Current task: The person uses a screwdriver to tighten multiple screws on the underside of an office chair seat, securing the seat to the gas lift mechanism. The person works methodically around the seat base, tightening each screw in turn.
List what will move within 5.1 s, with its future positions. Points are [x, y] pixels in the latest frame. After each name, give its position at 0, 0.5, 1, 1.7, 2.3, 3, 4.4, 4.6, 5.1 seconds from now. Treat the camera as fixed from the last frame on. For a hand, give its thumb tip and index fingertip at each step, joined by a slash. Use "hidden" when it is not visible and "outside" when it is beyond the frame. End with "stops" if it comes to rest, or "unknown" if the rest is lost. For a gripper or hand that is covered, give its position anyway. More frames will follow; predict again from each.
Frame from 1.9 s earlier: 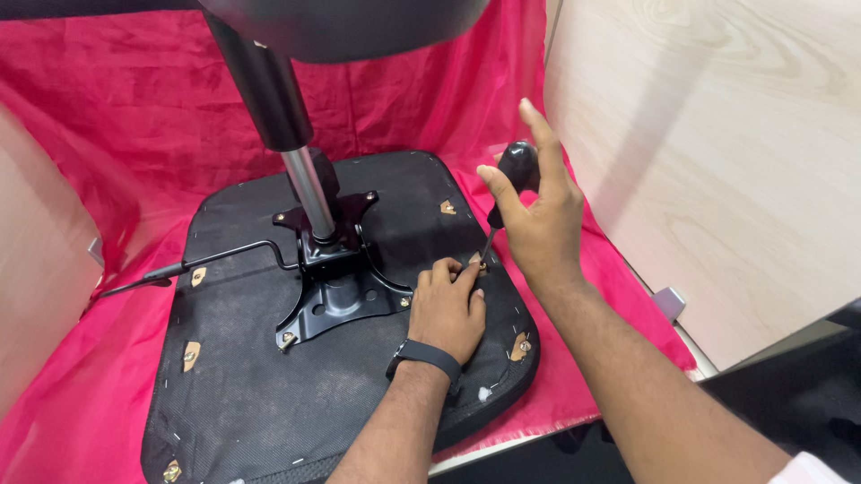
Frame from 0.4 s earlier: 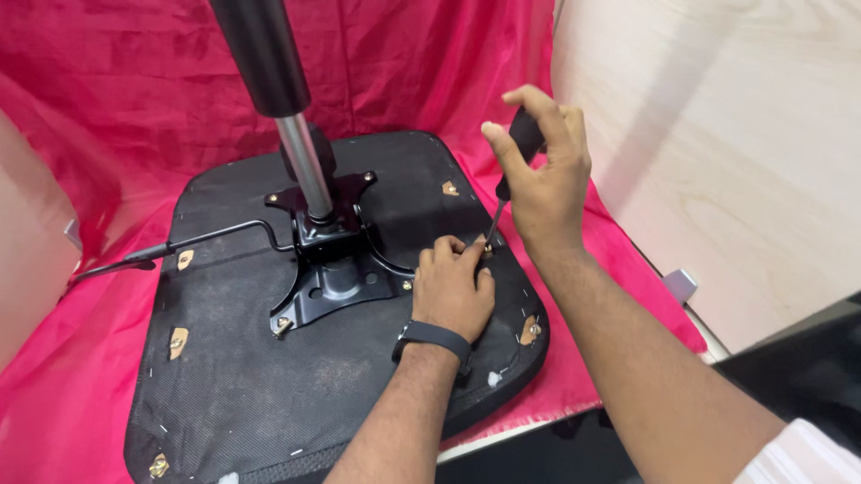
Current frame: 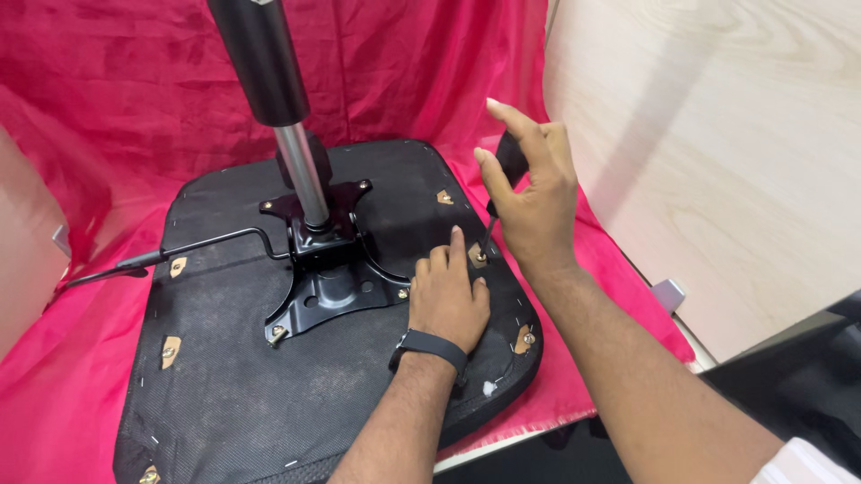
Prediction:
black-handled screwdriver: [499, 194] [497, 189] [503, 188] [497, 179] [493, 181] [483, 181] [513, 186] stops
small brass screw: [480, 257] [477, 257] [478, 255] [478, 250] [477, 251] [478, 254] [503, 256] [500, 253] [504, 259]
left hand: [480, 282]/[455, 232] [476, 281]/[473, 247] [476, 282]/[470, 247] [479, 279]/[475, 251] [474, 282]/[471, 251] [474, 279]/[472, 249] [479, 269]/[473, 263] stops
right hand: [482, 157]/[498, 106] [471, 154]/[500, 117] [483, 140]/[518, 106] [495, 134]/[547, 82] [471, 147]/[498, 103] [489, 124]/[494, 92] [509, 159]/[522, 95] [498, 155]/[518, 107] [492, 148]/[507, 102]

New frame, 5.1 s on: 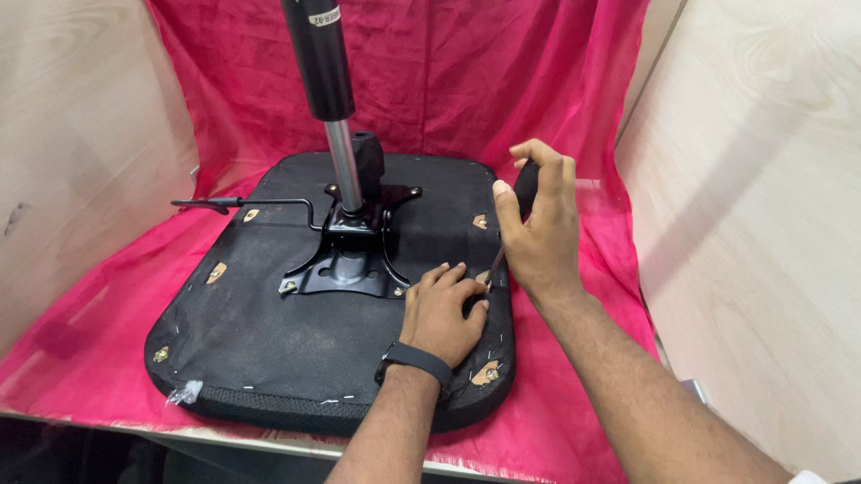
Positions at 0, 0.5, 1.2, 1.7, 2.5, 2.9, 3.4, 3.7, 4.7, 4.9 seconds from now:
black-handled screwdriver: [514, 222] [505, 222] [522, 225] [542, 183] [515, 199] [485, 235] [467, 254] [417, 232] [418, 229] [415, 225]
small brass screw: [486, 286] [493, 296] hidden hidden [446, 229] [432, 216] [411, 197] stops
left hand: [483, 305]/[481, 290] [482, 308]/[481, 291] [372, 300]/[363, 272] [351, 288]/[344, 284] [440, 248]/[438, 243] [422, 247]/[412, 228] [442, 251]/[433, 244] [422, 248]/[415, 226] [403, 260]/[406, 230] [392, 235]/[385, 215]
right hand: [498, 180]/[517, 140] [485, 194]/[503, 139] [516, 196]/[554, 141] [535, 155]/[587, 108] [523, 157]/[557, 145] [486, 189]/[524, 173] [458, 209]/[474, 198] [449, 204]/[465, 195] [456, 213]/[462, 199] [449, 207]/[457, 196]

